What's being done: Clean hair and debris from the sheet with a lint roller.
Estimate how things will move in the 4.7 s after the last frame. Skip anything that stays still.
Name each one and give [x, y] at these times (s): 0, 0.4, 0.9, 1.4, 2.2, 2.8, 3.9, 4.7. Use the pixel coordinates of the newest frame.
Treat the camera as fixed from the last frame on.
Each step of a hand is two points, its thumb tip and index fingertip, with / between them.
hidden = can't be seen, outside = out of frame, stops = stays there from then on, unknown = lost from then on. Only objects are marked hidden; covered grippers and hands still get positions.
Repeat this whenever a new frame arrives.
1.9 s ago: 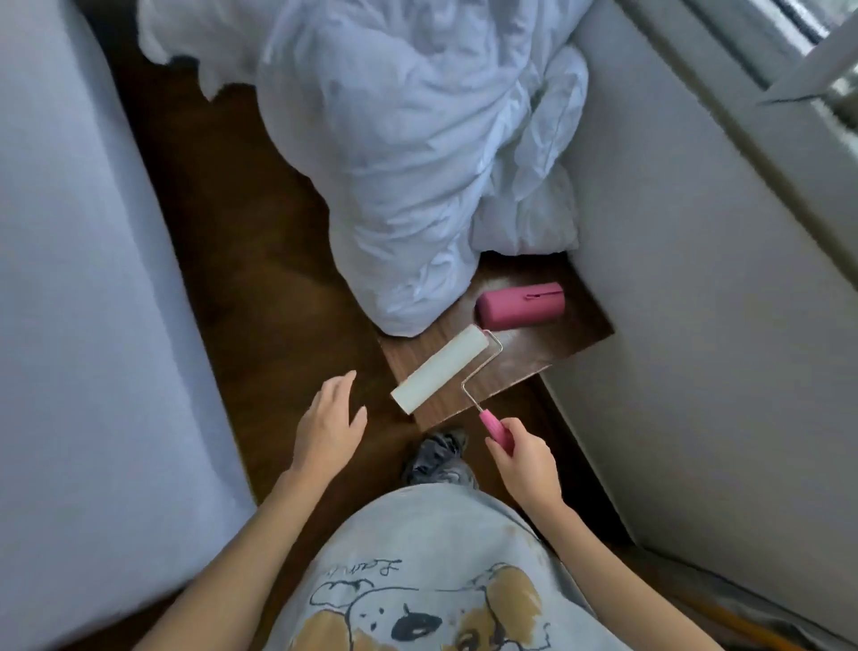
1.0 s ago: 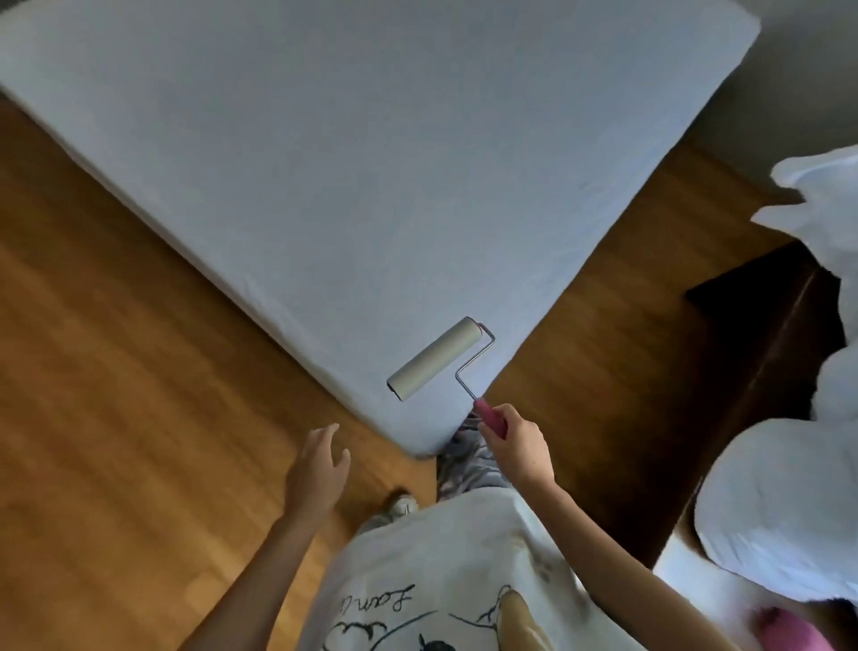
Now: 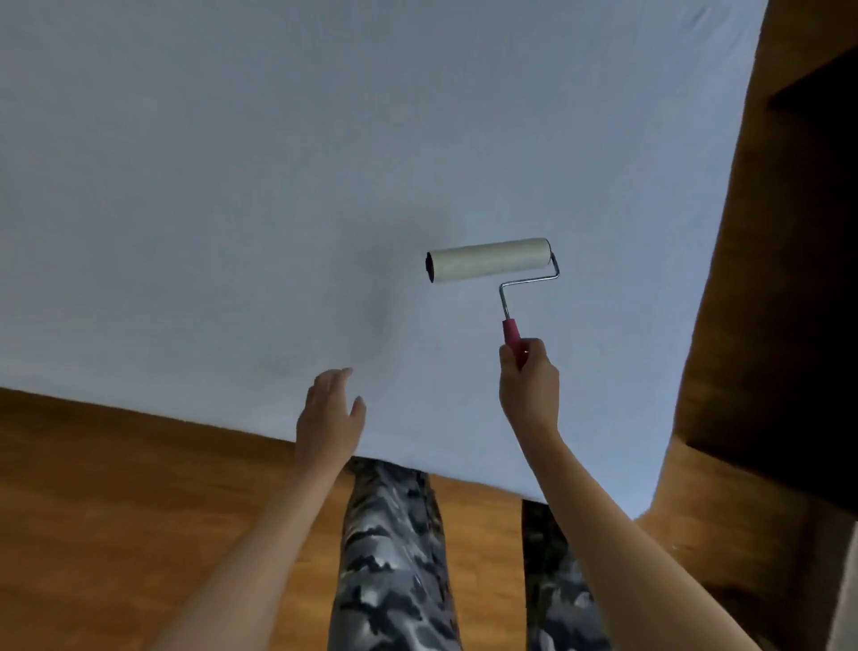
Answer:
lint roller with pink handle: [492, 262] [509, 290] [403, 168] [377, 282] [370, 214] [382, 318] [360, 310] [355, 301]
left hand: [354, 396]/[345, 368] [339, 390]/[335, 365] [288, 248]/[286, 220] [288, 251]/[283, 216] [280, 275]/[276, 242] [277, 276]/[274, 242] [265, 302]/[264, 272] [265, 302]/[263, 272]
right hand: [509, 346]/[510, 350] [514, 378]/[516, 354] [406, 244]/[414, 213] [360, 356]/[375, 328] [367, 293]/[377, 264] [374, 394]/[384, 367] [378, 377]/[384, 352] [376, 364]/[382, 339]

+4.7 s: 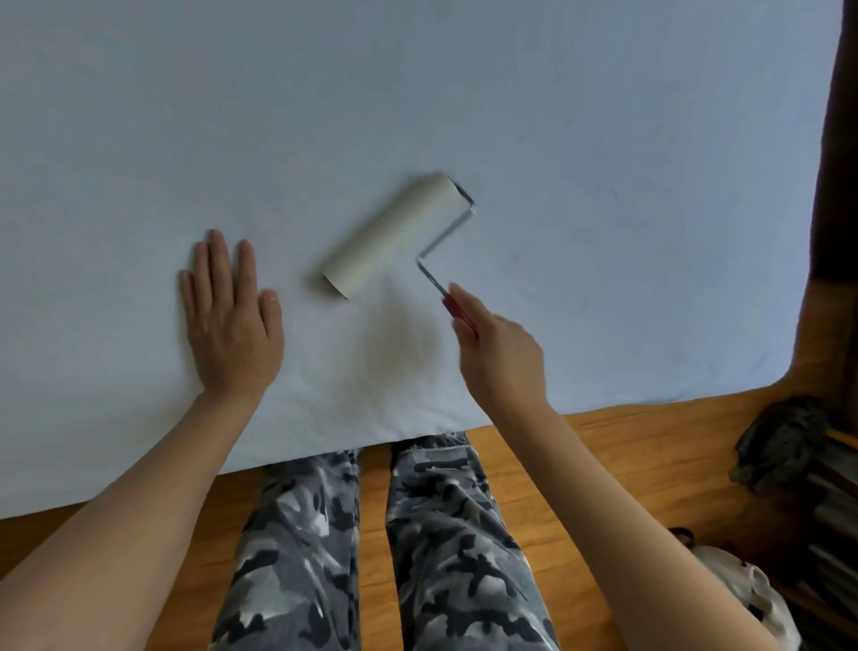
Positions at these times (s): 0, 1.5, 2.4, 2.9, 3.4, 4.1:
lint roller with pink handle: [395, 238] [614, 317] [607, 312] [586, 276] [534, 185] [692, 321]
left hand: [260, 284]/[236, 239] [474, 288]/[447, 251] [455, 288]/[432, 254] [458, 288]/[435, 254] [457, 289]/[433, 253] [505, 254]/[479, 217]
right hand: [459, 317]/[451, 280] [682, 390]/[660, 375] [671, 378]/[656, 360] [650, 345]/[637, 325] [593, 259]/[576, 249] [738, 410]/[745, 378]

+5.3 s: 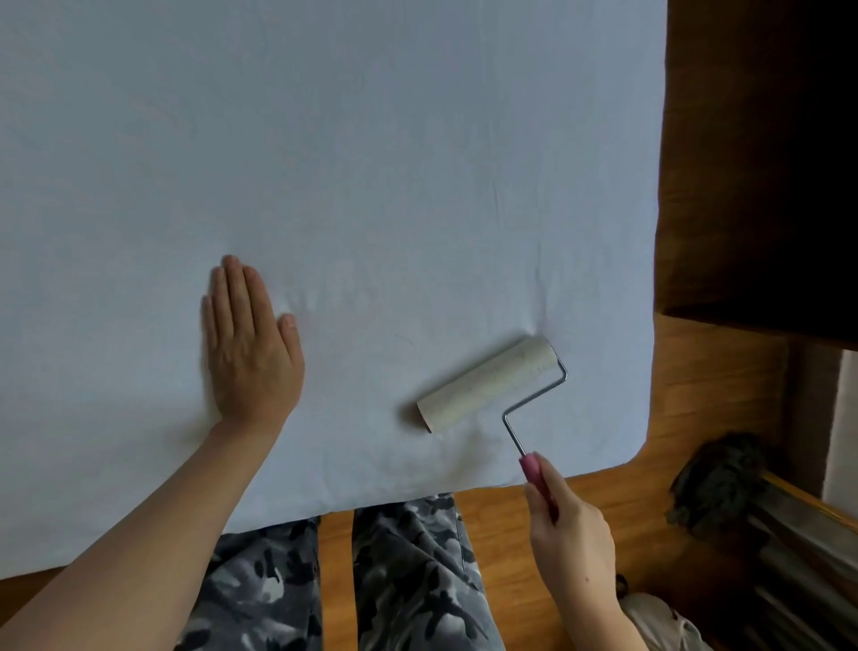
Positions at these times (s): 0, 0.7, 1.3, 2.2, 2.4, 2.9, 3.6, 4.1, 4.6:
lint roller with pink handle: [489, 385] [316, 76] [507, 398] [396, 206] [478, 337] [460, 380] [171, 157] [404, 372] [438, 410]
left hand: [277, 309]/[239, 266] [276, 308]/[240, 267] [277, 309]/[237, 266] [276, 311]/[239, 266] [276, 310]/[236, 266] [238, 330]/[190, 284] [211, 339]/[164, 296] stops
right hand: [522, 478]/[523, 452] [380, 184]/[376, 187] [545, 493]/[545, 460] [449, 300]/[442, 282] [518, 433]/[522, 400] [502, 491]/[496, 458] [272, 244]/[271, 245] [460, 453]/[454, 433] [490, 491]/[486, 468]

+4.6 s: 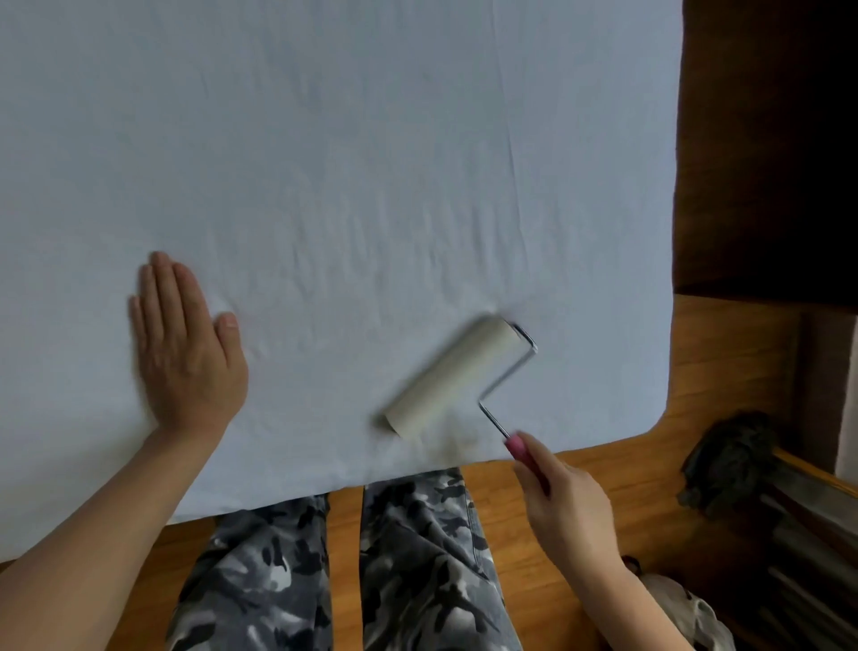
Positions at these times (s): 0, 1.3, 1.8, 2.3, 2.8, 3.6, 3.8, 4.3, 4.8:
lint roller with pink handle: [454, 378] [323, 258] [333, 229] [324, 228] [335, 221] [362, 223] [371, 226] [411, 218] [396, 223]
left hand: [218, 307]/[172, 263] [207, 308]/[174, 267] [135, 249]/[217, 259] [265, 315]/[211, 244] [208, 267]/[214, 245] [247, 282]/[222, 237] [246, 277]/[236, 240] [287, 294]/[223, 212] [318, 311]/[252, 221]
right hand: [511, 458]/[505, 436] [403, 343]/[400, 332] [408, 367]/[397, 348] [400, 362]/[394, 339] [409, 362]/[400, 339] [418, 372]/[412, 344] [425, 375]/[418, 349] [435, 375]/[421, 355] [434, 377]/[424, 344]

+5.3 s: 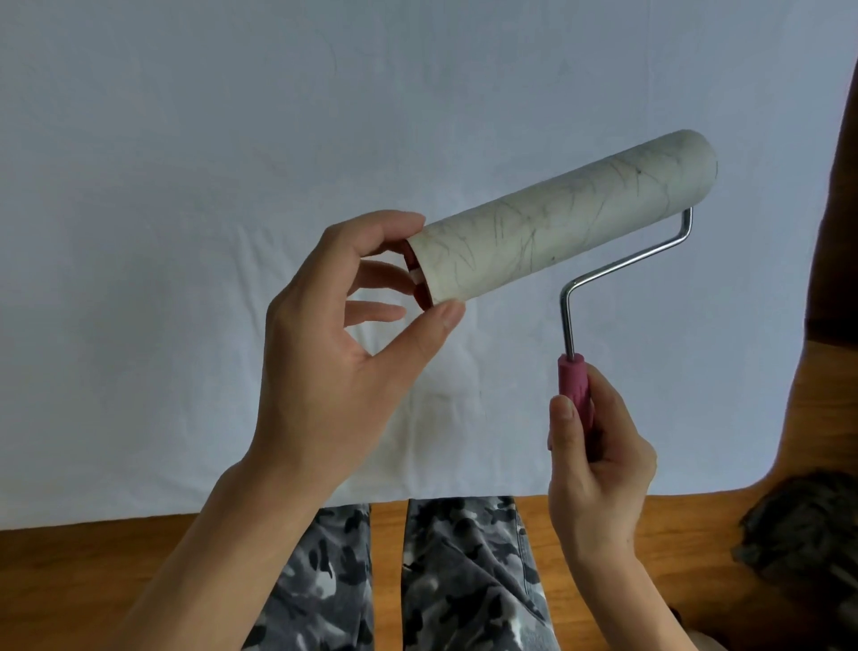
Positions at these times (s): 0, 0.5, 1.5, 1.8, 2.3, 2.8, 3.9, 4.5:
lint roller with pink handle: [564, 219] [564, 214] [556, 222] [557, 224] [560, 227] [563, 231] [535, 239] [519, 261]
left hand: [458, 293]/[424, 212] [449, 292]/[402, 206] [453, 280]/[430, 200] [469, 261]/[453, 194] [469, 265]/[471, 188] [477, 256]/[473, 190] [452, 253]/[449, 213] [423, 240]/[438, 254]
right hand: [561, 393]/[550, 366] [560, 389]/[553, 358] [555, 395]/[547, 361] [545, 395]/[539, 364] [535, 405]/[527, 376] [536, 402]/[522, 375] [528, 405]/[529, 368] [531, 410]/[528, 381]

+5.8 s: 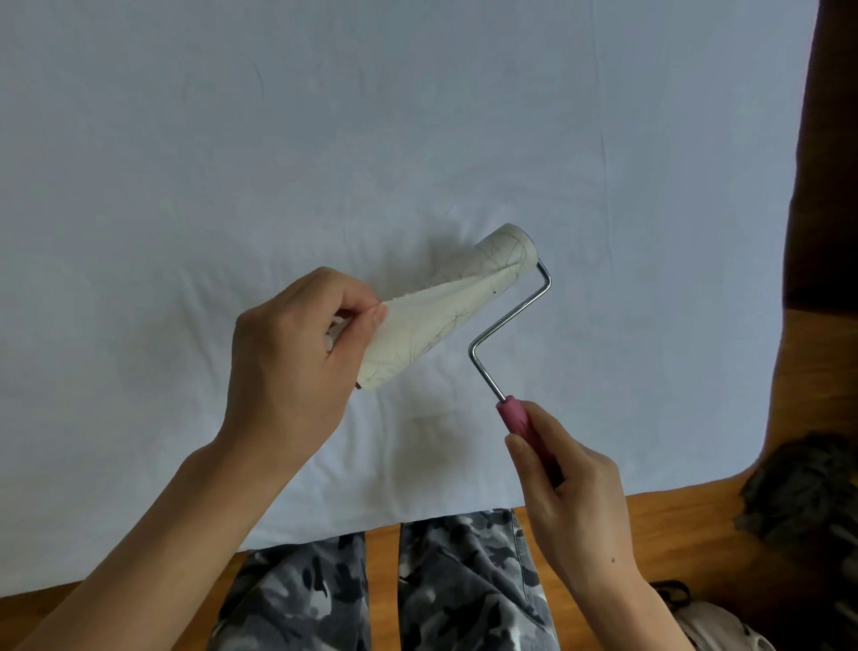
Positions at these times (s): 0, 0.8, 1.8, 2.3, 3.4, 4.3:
lint roller with pink handle: [445, 314] [422, 338] [446, 367] [451, 366] [454, 354] [445, 347]
used sticky lint sheet: [432, 298] [377, 274] [337, 257] [361, 292] [358, 305] [358, 295]
left hand: [372, 300]/[366, 311] [290, 254]/[292, 259] [169, 123]/[180, 130] [291, 250]/[233, 210] [286, 281]/[241, 332] [289, 275]/[253, 320]
right hand: [505, 433]/[501, 404] [514, 454]/[501, 413] [538, 486]/[531, 440] [537, 449]/[537, 433] [545, 446]/[557, 461] [532, 426]/[548, 453]

